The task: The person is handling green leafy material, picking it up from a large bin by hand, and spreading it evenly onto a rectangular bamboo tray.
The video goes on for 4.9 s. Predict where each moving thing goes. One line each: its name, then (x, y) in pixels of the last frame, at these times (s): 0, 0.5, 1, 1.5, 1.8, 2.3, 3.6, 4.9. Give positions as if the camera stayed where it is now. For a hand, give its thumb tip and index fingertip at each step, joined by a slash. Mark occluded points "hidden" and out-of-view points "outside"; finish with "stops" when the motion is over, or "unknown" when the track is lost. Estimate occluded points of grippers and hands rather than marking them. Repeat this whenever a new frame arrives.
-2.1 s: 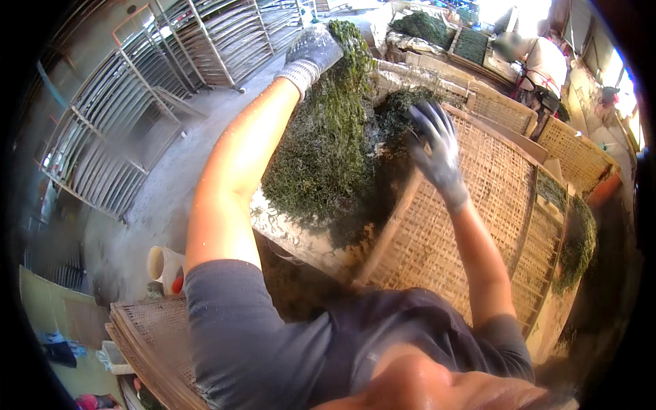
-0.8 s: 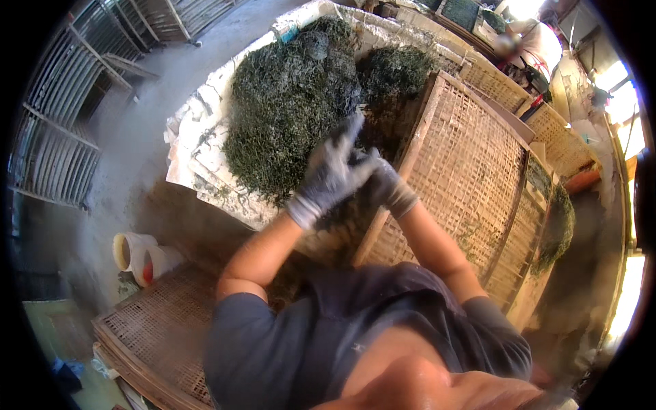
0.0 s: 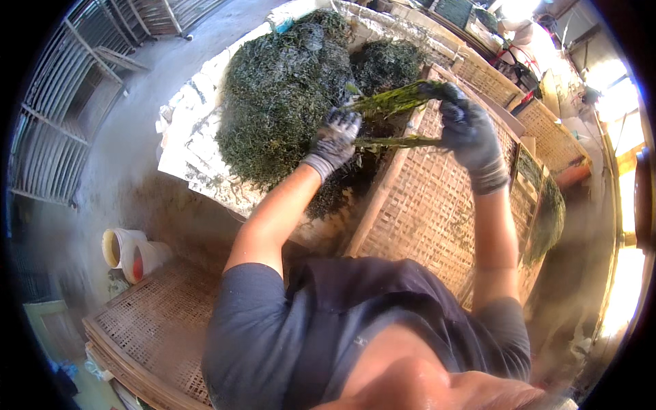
first bunch of green seaweed strands: (395, 100) (552, 196) (530, 263) (513, 191) (515, 193) (515, 194) (517, 193) (509, 191)
left hand: (350, 135)/(357, 115) (296, 144)/(287, 128) (542, 262)/(535, 272) (496, 172)/(493, 162) (514, 207)/(517, 192) (513, 205)/(515, 193) (518, 205)/(524, 195) (520, 212)/(527, 202)
right hand: (458, 95)/(441, 88) (581, 205)/(574, 186) (532, 268)/(528, 259) (531, 205)/(528, 204) (537, 209)/(538, 202) (554, 233)/(557, 226) (528, 205)/(529, 197) (530, 213)/(537, 198)

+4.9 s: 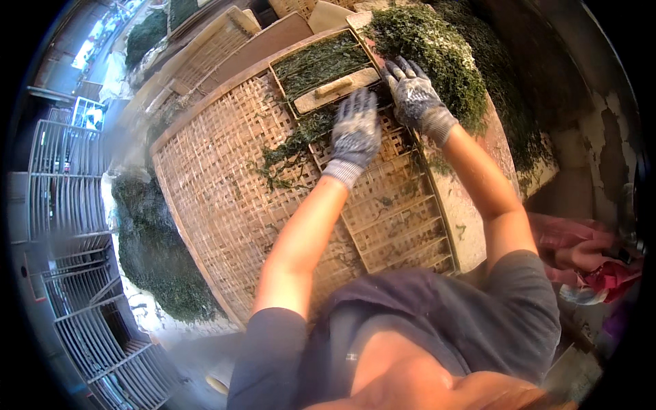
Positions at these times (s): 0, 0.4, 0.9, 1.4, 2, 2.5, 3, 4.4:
first bunch of green seaweed strands: (328, 123) (316, 128) (337, 115) (333, 117) (323, 122) (309, 132) (297, 153) (355, 105)
left hand: (375, 120)/(371, 95) (356, 102)/(353, 114) (384, 125)/(382, 117) (386, 118)/(378, 109) (245, 157)/(257, 150) (332, 168)/(328, 155) (353, 141)/(346, 125) (346, 135)/(341, 115)
right hand: (397, 97)/(386, 67) (336, 113)/(333, 107) (387, 102)/(385, 99) (355, 81)/(358, 87) (364, 98)/(357, 90) (347, 144)/(346, 140) (308, 152)/(300, 145) (431, 168)/(428, 149)

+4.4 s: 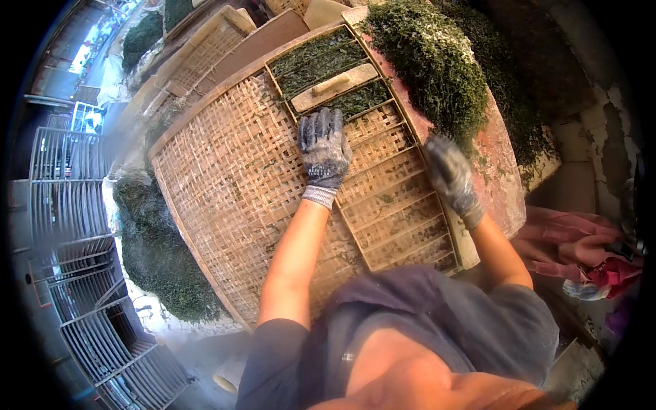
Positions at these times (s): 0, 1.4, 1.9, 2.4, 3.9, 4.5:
first bunch of green seaweed strands: (351, 104) hidden (310, 116) stops
second bunch of green seaweed strands: hidden hidden hidden (194, 270) (99, 315) (167, 285)
wooden press block with handle: (334, 87) (343, 103) (336, 121) stops
left hand: (343, 133)/(338, 114) (251, 232)/(240, 221) (218, 271)/(194, 271) (201, 267)/(195, 264) (78, 320)/(72, 308) (243, 287)/(225, 273)
right hand: (430, 163)/(427, 144) (333, 100)/(334, 84) (238, 203)/(228, 188) (227, 205)/(222, 191) (118, 303)/(100, 283) (156, 275)/(152, 271)

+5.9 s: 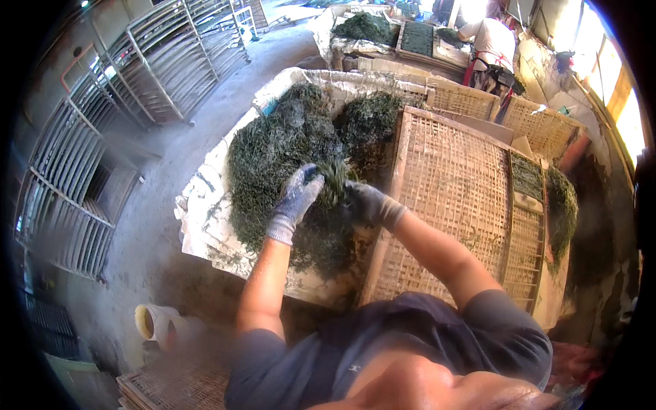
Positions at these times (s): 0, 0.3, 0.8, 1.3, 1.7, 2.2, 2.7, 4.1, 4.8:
second bunch of green seaweed strands: (334, 182) (333, 205) (344, 196) (347, 185) (354, 148) (364, 195) (503, 247) (515, 212) (521, 213)
left hand: (319, 179)/(314, 167) (320, 180)/(318, 167) (352, 226)/(338, 200) (359, 212)/(352, 188) (346, 196)/(344, 172) (323, 231)/(319, 205) (493, 257)/(498, 256) (514, 224)/(516, 211) (512, 224)/(515, 213)
right hand: (340, 202)/(329, 183) (340, 189)/(325, 190) (342, 197)/(329, 172) (353, 191)/(347, 162) (360, 135)/(341, 101) (384, 191)/(376, 186) (521, 244)/(511, 230) (533, 216)/(531, 212) (570, 223)/(570, 216)

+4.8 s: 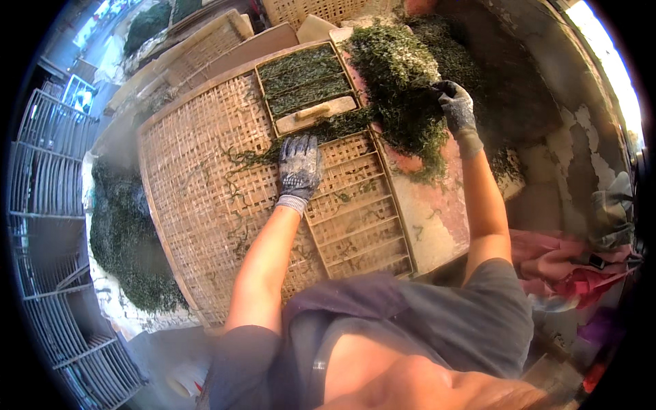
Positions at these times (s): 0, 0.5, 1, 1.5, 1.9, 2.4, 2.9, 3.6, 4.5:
second bunch of green seaweed strands: (326, 130) (325, 130) (297, 142) (310, 133) (296, 140) (298, 141) (330, 128) (324, 131) (277, 152)
small tuft of green seaweed: (425, 102) (472, 50) (268, 118) hidden hidden hidden hidden hidden hidden
left hand: (318, 153)/(315, 136) (320, 153)/(317, 135) (336, 166)/(350, 146) (313, 158)/(309, 136) (334, 151)/(333, 125) (341, 151)/(342, 123) (356, 150)/(354, 131) (303, 160)/(305, 142) (324, 176)/(325, 158)
right hand: (441, 92)/(436, 82) (502, 26)/(495, 11) (307, 101)/(295, 92) (357, 115)/(356, 103) (356, 125)/(359, 118) (363, 138)/(358, 105) (296, 149)/(292, 142) (441, 151)/(442, 145) (268, 150)/(261, 143)

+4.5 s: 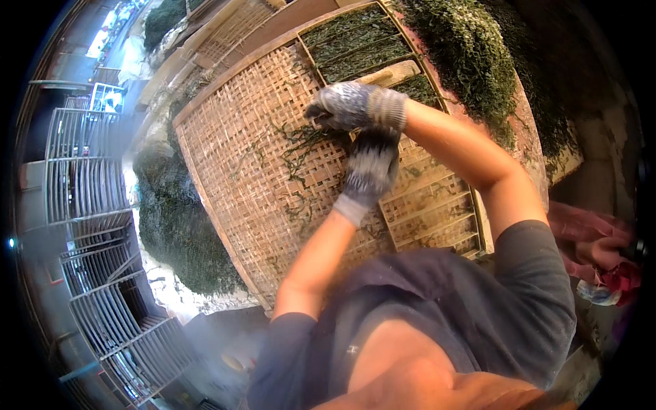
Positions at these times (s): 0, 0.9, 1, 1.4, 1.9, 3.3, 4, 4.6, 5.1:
second bunch of green seaweed strands: (343, 128) (375, 102) (372, 104) (385, 102) (380, 102) (379, 97) stops
third bunch of green seaweed strands: hidden hidden hidden hidden hidden hidden (213, 227) (176, 248) (117, 259)
left hand: (393, 150)/(394, 130) (381, 132)/(375, 114) (389, 133)/(385, 117) (370, 135)/(364, 110) (383, 137)/(375, 108) (231, 235)/(215, 230) (232, 234)/(213, 227) (171, 255)/(160, 247) (105, 263)/(99, 260)
right hand: (328, 123)/(319, 116) (401, 96)/(388, 80) (400, 98)/(391, 86) (410, 116)/(399, 91) (388, 104)/(371, 93) (297, 160)/(284, 140) (264, 181)/(254, 163) (263, 177)/(252, 158) (255, 178)/(247, 163)

